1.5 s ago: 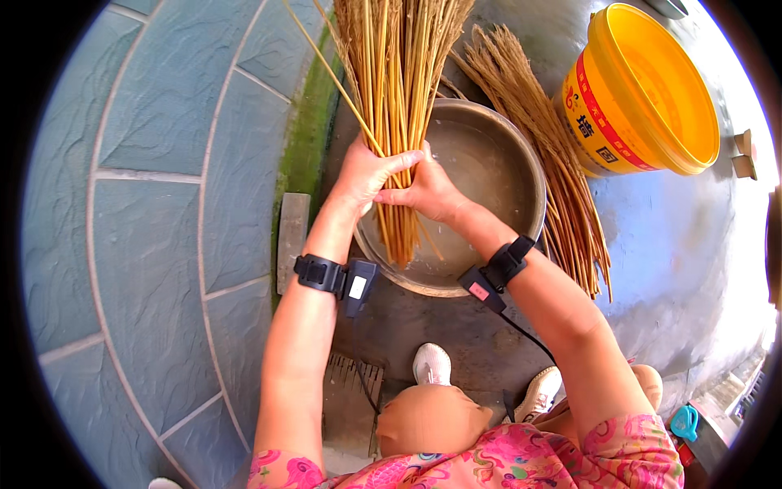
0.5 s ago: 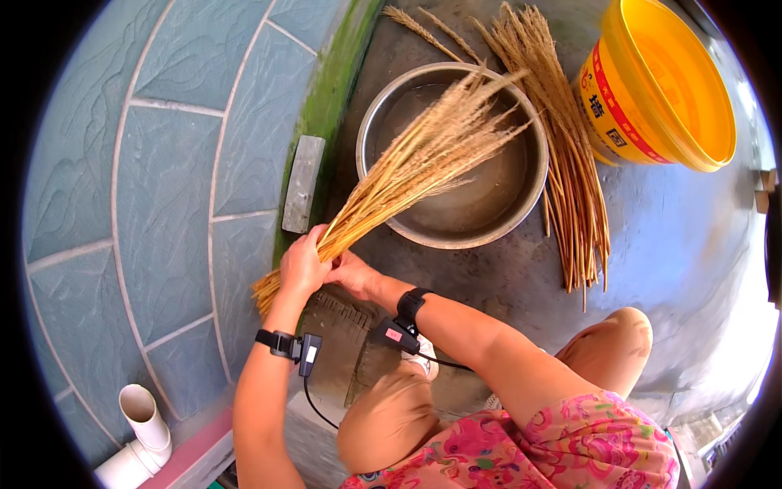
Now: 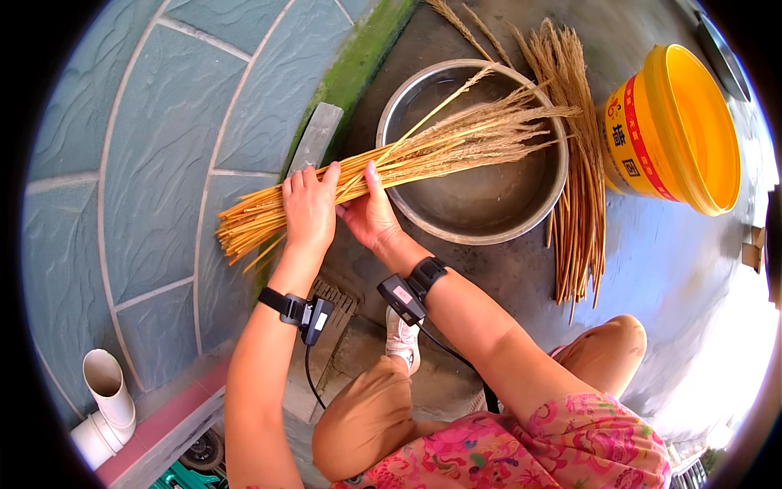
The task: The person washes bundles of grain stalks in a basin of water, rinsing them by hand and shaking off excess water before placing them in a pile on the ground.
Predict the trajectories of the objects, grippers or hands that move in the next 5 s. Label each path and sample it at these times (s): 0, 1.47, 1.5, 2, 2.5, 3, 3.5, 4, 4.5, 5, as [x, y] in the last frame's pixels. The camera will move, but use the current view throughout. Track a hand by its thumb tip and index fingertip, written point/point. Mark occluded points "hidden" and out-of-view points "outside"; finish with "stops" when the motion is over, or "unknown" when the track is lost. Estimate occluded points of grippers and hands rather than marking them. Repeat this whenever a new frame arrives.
bundle of golden grain stalks: [385, 165] [370, 163] [369, 163] [369, 156] [358, 160] [432, 62] [434, 89] stops
left hand: [323, 191]/[333, 161] [383, 225]/[374, 206] [375, 217]/[367, 205] [356, 154]/[361, 146] [360, 170]/[356, 152] [414, 59]/[411, 57] [451, 126]/[441, 120] [441, 137]/[416, 134] [446, 148]/[420, 144] [424, 128]/[416, 139]
right hand: [373, 162]/[344, 163] [431, 173]/[419, 136] [429, 175]/[417, 138] [442, 185]/[439, 147] [444, 196]/[441, 152] [442, 122]/[444, 99] [460, 131]/[460, 143] [505, 145]/[522, 139] [498, 135]/[492, 134] [564, 75]/[552, 84]

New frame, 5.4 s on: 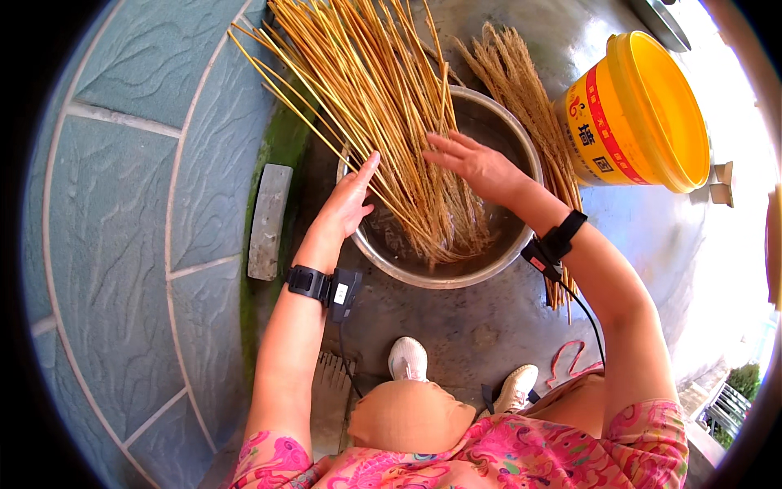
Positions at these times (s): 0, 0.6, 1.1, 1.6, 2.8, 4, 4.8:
bundle of golden grain stalks: [391, 128] [393, 122] [392, 116] [384, 120] [416, 112] [406, 85] [411, 89]
left hand: [376, 153]/[373, 171] [399, 147]/[376, 152] [401, 146]/[380, 144] [395, 153]/[396, 149] [406, 153]/[410, 137] [389, 99]/[391, 88] [398, 105]/[396, 99]
right hand: [468, 163]/[438, 155] [417, 160]/[434, 145] [416, 159]/[418, 144] [409, 147]/[425, 131] [440, 150]/[439, 128] [422, 109]/[428, 85] [426, 109]/[425, 97]

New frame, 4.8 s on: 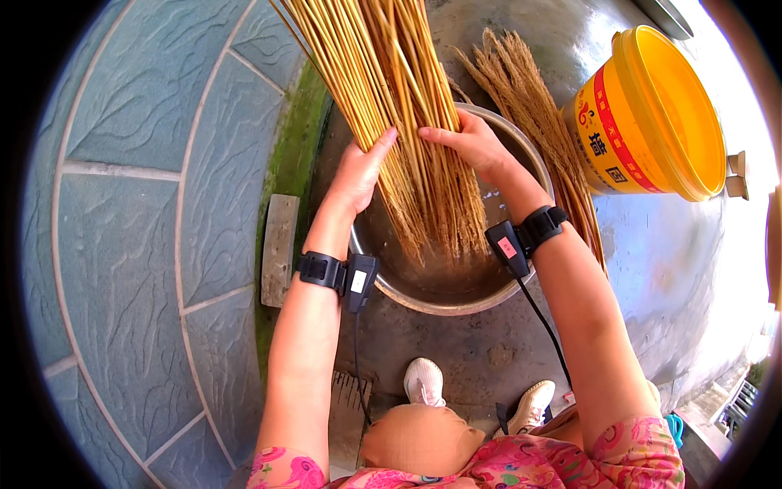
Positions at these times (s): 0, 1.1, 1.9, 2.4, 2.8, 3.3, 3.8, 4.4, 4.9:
bundle of golden grain stalks: [406, 112] [377, 143] [409, 159] [416, 148] [417, 142] [410, 137] [419, 134] [408, 107] [405, 75]
left hand: [394, 130]/[394, 122] [378, 165]/[408, 171] [435, 236]/[430, 231] [425, 231]/[404, 228] [434, 249]/[433, 246] [395, 158]/[374, 167] [409, 175]/[395, 166] [407, 127]/[399, 109] [389, 102]/[385, 75]
right hand: [424, 132]/[423, 117] [385, 186]/[412, 170] [435, 230]/[463, 210] [455, 235]/[478, 213] [454, 253]/[462, 248] [432, 149]/[474, 134] [447, 175]/[465, 155] [413, 150]/[411, 115] [426, 113]/[425, 71]

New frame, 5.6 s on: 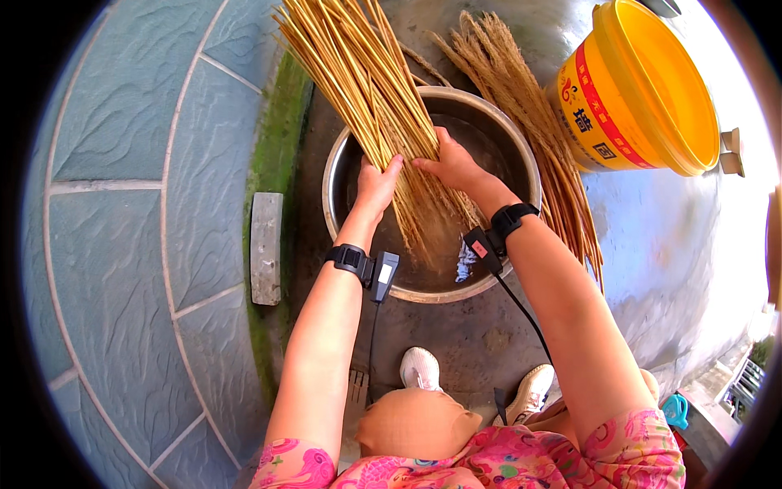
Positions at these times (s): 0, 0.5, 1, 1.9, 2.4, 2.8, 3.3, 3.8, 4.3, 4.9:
bundle of golden grain stalks: [391, 122] [393, 121] [374, 100] [399, 114] [403, 128] [400, 123] [402, 117] [396, 125] [393, 121] [305, 97]
left hand: [397, 156]/[387, 147] [403, 162]/[392, 152] [380, 127]/[372, 111] [386, 135]/[378, 120] [379, 122]/[381, 130] [395, 145]/[386, 150] [402, 154]/[399, 147] [414, 138]/[395, 129] [406, 132]/[400, 123] [369, 96]/[314, 40]
right hand: [415, 164]/[429, 131] [419, 167]/[434, 141] [394, 142]/[387, 120] [429, 160]/[422, 132] [414, 133]/[448, 131] [414, 156]/[434, 137] [423, 147]/[436, 126] [411, 152]/[427, 130] [407, 156]/[405, 131] [309, 183]/[323, 38]

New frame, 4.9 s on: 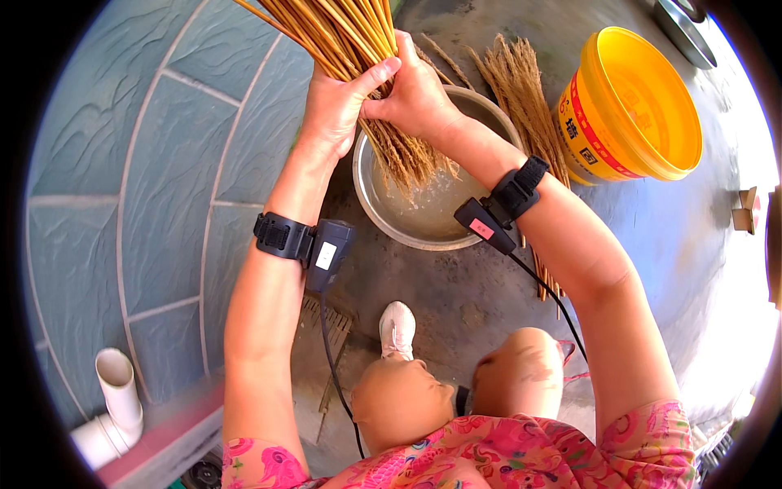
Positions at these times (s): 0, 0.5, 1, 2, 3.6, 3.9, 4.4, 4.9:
bundle of golden grain stalks: [364, 61] [406, 114] [443, 144] [573, 244] [509, 184] [495, 171] [496, 181] [536, 198]
left hand: [395, 65]/[375, 34] [413, 110]/[398, 55] [437, 120]/[426, 87] [528, 232]/[518, 227] [423, 152]/[401, 125] [465, 186]/[474, 141] [462, 195]/[470, 158] [443, 187]/[447, 150]
right hand: [354, 108]/[380, 33] [373, 142]/[392, 45] [417, 156]/[427, 90] [542, 269]/[523, 225] [537, 238]/[541, 199] [539, 246]/[545, 205] [556, 230]/[555, 193] [592, 261]/[594, 222]

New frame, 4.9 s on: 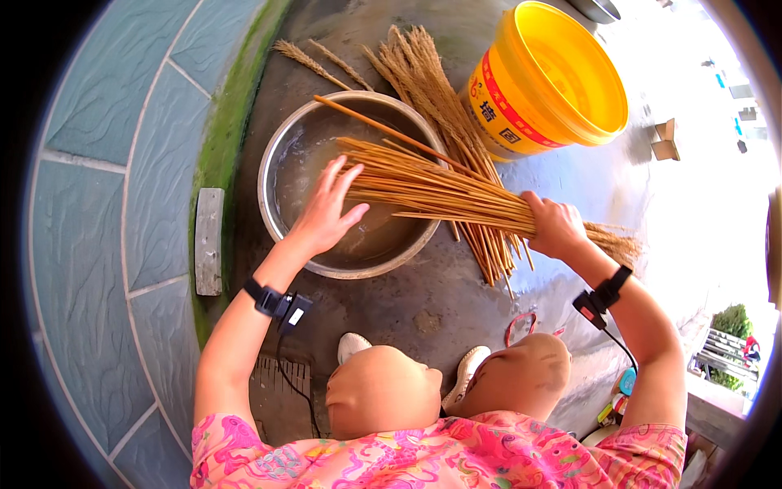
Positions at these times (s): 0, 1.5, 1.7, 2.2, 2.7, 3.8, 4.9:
bundle of golden grain stalks: [477, 202] [571, 245] [567, 239] stops
bundle of brownish grain stalks: [458, 141] [458, 141] [458, 141] [449, 143] [480, 154] [326, 145] [247, 124]
left hand: [362, 207]/[357, 165] [347, 221]/[338, 196] [361, 223]/[351, 195] [340, 237]/[330, 208] [359, 223]/[359, 200] [334, 132]/[321, 103] [270, 127]/[259, 113]
right hand: [535, 238]/[528, 200] [550, 232]/[558, 208] [470, 185]/[504, 156] [450, 187]/[469, 146] [487, 174]/[491, 145] [454, 210]/[452, 163] [441, 176]/[445, 165]

